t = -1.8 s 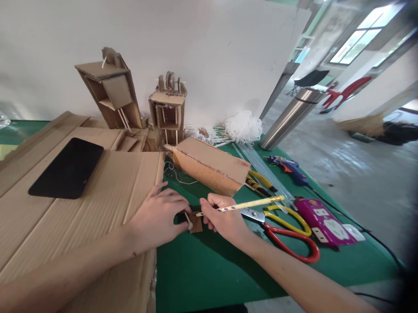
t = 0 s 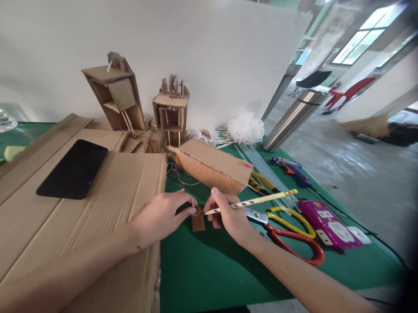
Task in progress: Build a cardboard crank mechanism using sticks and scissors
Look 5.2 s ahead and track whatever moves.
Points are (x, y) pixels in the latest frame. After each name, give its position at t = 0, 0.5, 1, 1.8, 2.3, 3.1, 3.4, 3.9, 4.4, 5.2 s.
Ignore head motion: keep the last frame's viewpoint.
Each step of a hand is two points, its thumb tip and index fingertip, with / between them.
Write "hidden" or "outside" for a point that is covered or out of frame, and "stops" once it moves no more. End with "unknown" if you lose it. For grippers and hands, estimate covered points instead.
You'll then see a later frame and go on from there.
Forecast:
right hand: (210, 187)/(205, 213) (212, 187)/(208, 216) (212, 187)/(209, 217) (212, 187)/(209, 217) (212, 188)/(208, 220) (210, 190)/(208, 220) (210, 189)/(208, 219) (210, 190)/(208, 220) (208, 190)/(210, 214) (201, 200)/(212, 216)

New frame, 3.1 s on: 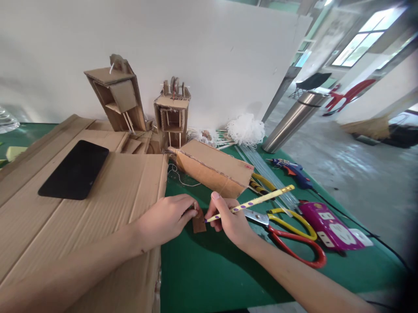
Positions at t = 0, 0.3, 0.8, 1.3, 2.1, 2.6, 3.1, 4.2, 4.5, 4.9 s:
yellow patterned pencil: (250, 203) (250, 204) (250, 203) (252, 205) (247, 209) (246, 209) (248, 208) (249, 246) (232, 252) (227, 253)
wooden stick with cardboard disc: (198, 212) (198, 212) (198, 212) (198, 212) (196, 210) (197, 209) (197, 210) (194, 210) (189, 207) hidden
left hand: (192, 210)/(197, 214) (192, 210)/(197, 214) (191, 209)/(196, 213) (192, 209)/(196, 213) (193, 207)/(196, 212) (193, 207)/(197, 213) (193, 208)/(198, 212) (190, 208)/(195, 211) (187, 204)/(191, 207) (184, 202)/(195, 212)
right hand: (211, 191)/(209, 221) (211, 191)/(209, 221) (211, 192)/(209, 221) (209, 191)/(211, 216) (202, 201)/(213, 217) (202, 201)/(213, 218) (203, 200)/(216, 216) (207, 220)/(203, 213) (205, 234)/(202, 220) (207, 235)/(201, 217)

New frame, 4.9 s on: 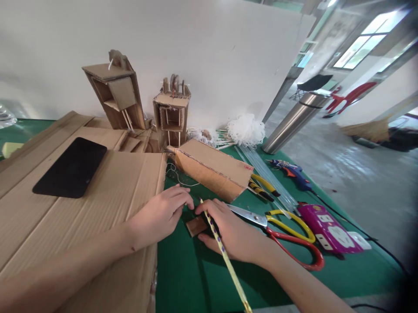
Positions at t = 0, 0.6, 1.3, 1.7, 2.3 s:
yellow patterned pencil: (225, 255) (220, 249) (264, 230) (252, 207) (250, 207)
small cardboard rectangle: (197, 225) (197, 215) (195, 221) stops
left hand: (181, 202)/(192, 212) (189, 218)/(196, 210) (193, 232)/(192, 216) (191, 227)/(191, 218) (190, 224)/(192, 218)
right hand: (205, 235)/(198, 218) (203, 224)/(202, 212) (209, 200)/(204, 215) (201, 197)/(214, 216) (202, 200)/(217, 218)

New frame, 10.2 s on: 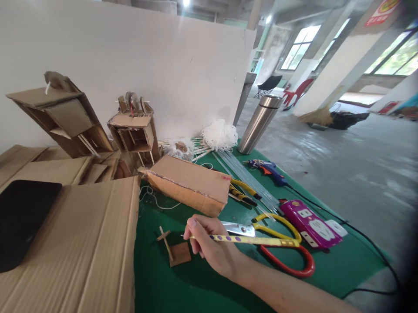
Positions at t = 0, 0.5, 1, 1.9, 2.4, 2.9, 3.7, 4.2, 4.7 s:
yellow patterned pencil: (240, 240) (240, 239) (241, 240) (254, 256) (231, 275) (234, 271) (221, 261) (214, 260) (212, 257)
right hand: (187, 217)/(187, 242) (188, 216)/(187, 241) (188, 216)/(187, 242) (189, 219)/(188, 233) (178, 244)/(179, 242) (179, 236)/(179, 237) (177, 236)/(176, 249) (176, 235)/(174, 243) (176, 236)/(175, 241)

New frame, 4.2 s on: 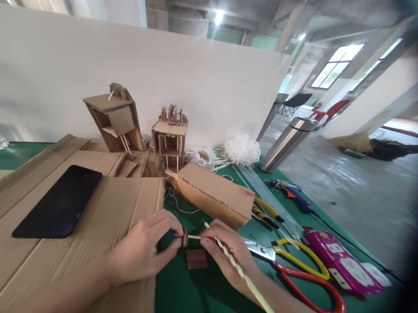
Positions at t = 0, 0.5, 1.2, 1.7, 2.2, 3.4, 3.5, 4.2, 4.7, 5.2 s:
yellow patterned pencil: (238, 269) (236, 266) (238, 267) (253, 275) (256, 275) (243, 264) (239, 261) (233, 255) stops
wooden stick with cardboard disc: (187, 237) (188, 238) (188, 236) (195, 241) (198, 243) (193, 243) stops
left hand: (176, 235)/(183, 239) (176, 239)/(182, 244) (177, 236)/(182, 241) (180, 244)/(184, 248) (185, 250)/(184, 256) (181, 247)/(185, 251) (180, 246)/(184, 251) (177, 244)/(181, 248) stops
right hand: (202, 237)/(198, 244) (201, 238)/(199, 243) (202, 240)/(199, 244) (213, 237)/(208, 244) (214, 236)/(210, 242) (211, 237)/(202, 241) (209, 237)/(201, 241) stops

